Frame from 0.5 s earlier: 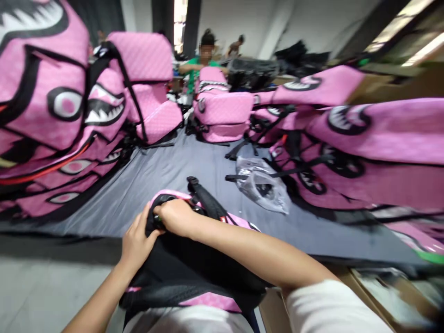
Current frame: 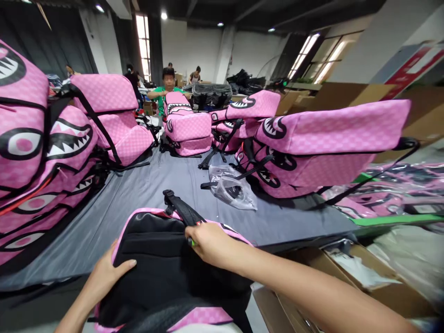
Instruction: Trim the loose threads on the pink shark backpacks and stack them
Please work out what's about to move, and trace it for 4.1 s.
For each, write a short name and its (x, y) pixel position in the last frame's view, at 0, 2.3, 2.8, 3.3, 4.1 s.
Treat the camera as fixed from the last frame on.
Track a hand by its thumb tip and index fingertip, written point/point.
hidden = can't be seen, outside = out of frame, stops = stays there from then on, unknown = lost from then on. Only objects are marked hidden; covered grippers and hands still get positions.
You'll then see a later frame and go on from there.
pink shark backpack: (173, 273) (192, 129) stops
pink shark backpack: (19, 116) outside hidden (172, 253) (169, 253)
green thread trimmer pen: (191, 241) hidden hidden (228, 236) (210, 234)
left hand: (134, 252)/(129, 239) (22, 137)/outside unknown

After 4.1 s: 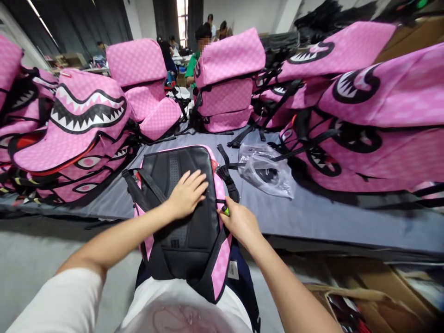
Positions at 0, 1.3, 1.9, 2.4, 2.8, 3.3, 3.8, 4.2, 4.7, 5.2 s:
pink shark backpack: (182, 217) (186, 207) (187, 205) (188, 205) (188, 207) (187, 207) (188, 207) (188, 208) (174, 207) (207, 251)
green thread trimmer pen: (225, 210) (245, 207) (237, 216) (239, 215) (240, 215) (239, 216) (241, 218) (241, 219) (257, 227) (250, 213)
left hand: (202, 201)/(205, 190) (211, 211)/(212, 202) (217, 211)/(212, 205) (216, 211)/(212, 204) (217, 211)/(213, 204) (216, 211)/(212, 204) (216, 212)/(211, 205) (216, 213)/(211, 205) (212, 217)/(199, 213) (197, 213)/(188, 206)
right hand: (220, 210)/(222, 201) (235, 203)/(237, 197) (224, 207)/(227, 210) (224, 207)/(227, 210) (224, 208)/(227, 211) (224, 208)/(227, 211) (225, 211)/(228, 212) (225, 212)/(227, 214) (225, 218)/(228, 219) (229, 211)/(225, 197)

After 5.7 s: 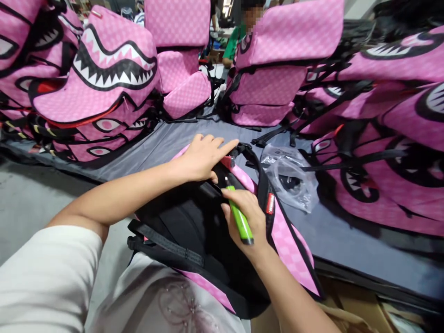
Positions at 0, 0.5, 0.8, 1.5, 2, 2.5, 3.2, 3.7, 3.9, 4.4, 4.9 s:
pink shark backpack: (219, 231) (218, 229) (219, 227) (215, 222) (218, 222) (216, 221) (217, 219) (216, 220) (215, 218) (211, 215) (212, 216)
green thread trimmer pen: (239, 216) (245, 218) (247, 219) (238, 176) (239, 175) (266, 197) (239, 195) (239, 197) (241, 194) (234, 190) (235, 189)
left hand: (219, 176)/(236, 144) (216, 187)/(248, 147) (219, 181)/(246, 148) (217, 183)/(245, 151) (221, 183)/(249, 150) (225, 181)/(248, 151) (218, 181)/(249, 151) (225, 173)/(245, 152) (226, 172)/(243, 151) stops
right hand: (224, 205)/(220, 193) (229, 211)/(228, 198) (232, 210)/(231, 197) (226, 183)/(236, 161) (230, 183)/(237, 166) (251, 191)/(251, 182) (235, 196)/(227, 191) (236, 197)/(228, 191) (233, 193)/(227, 188) (231, 192)/(224, 187) (232, 191)/(223, 187)

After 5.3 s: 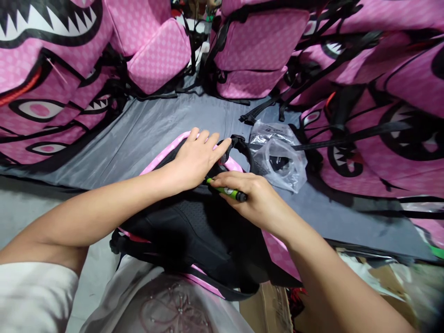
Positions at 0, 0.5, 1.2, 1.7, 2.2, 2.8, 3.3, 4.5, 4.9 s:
pink shark backpack: (200, 220) (199, 221) (197, 223) (202, 228) (215, 242) (217, 245) (221, 238) (212, 223) (212, 225)
green thread trimmer pen: (227, 190) (223, 189) (222, 190) (227, 195) (215, 202) (210, 209) (208, 198) (203, 183) (207, 185)
left hand: (209, 165)/(228, 140) (209, 165)/(228, 140) (210, 164)/(228, 142) (208, 167)/(228, 142) (181, 186)/(210, 129) (180, 174)/(212, 131) (178, 172)/(213, 131) (183, 164)/(199, 126) (184, 164)/(199, 127)
right hand: (225, 192)/(209, 189) (221, 192)/(209, 188) (220, 192)/(210, 188) (222, 195)/(214, 189) (205, 200)/(202, 191) (199, 208)/(195, 198) (201, 198)/(199, 188) (199, 186)/(193, 177) (198, 184)/(193, 176)

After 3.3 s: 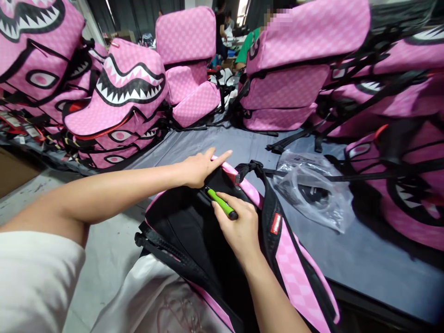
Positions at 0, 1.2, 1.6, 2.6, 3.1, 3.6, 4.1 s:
pink shark backpack: (232, 245) (225, 233) (226, 235) (224, 233) (221, 231) (218, 225) (231, 225)
green thread trimmer pen: (221, 203) (219, 192) (222, 194) (219, 193) (220, 190) (323, 193) hidden
left hand: (199, 181)/(230, 152) (205, 177)/(221, 149) stops
right hand: (215, 202)/(214, 194) (215, 194)/(211, 186) (215, 193)/(211, 185) (215, 192)/(211, 185) (217, 191)/(214, 186) (324, 197)/(316, 191) (305, 200)/(300, 187)

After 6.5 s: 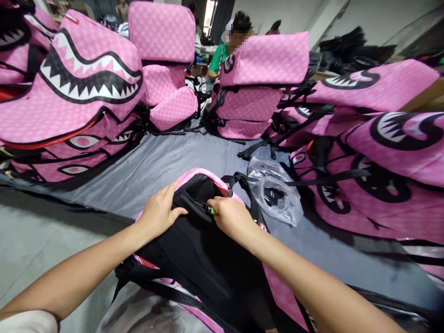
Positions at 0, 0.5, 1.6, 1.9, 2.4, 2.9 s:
green thread trimmer pen: (212, 211) (194, 201) (197, 201) (191, 202) (221, 221) (256, 242)
left hand: (184, 209)/(181, 183) (181, 203)/(180, 183) (180, 207)/(183, 184) (179, 207)/(181, 183) (182, 208)/(174, 179) (185, 207)/(177, 195)
right hand: (221, 213)/(212, 215) (193, 202)/(187, 201) (196, 198)/(188, 194) (193, 201)/(186, 201) (191, 202)/(190, 202) (270, 241)/(252, 233)

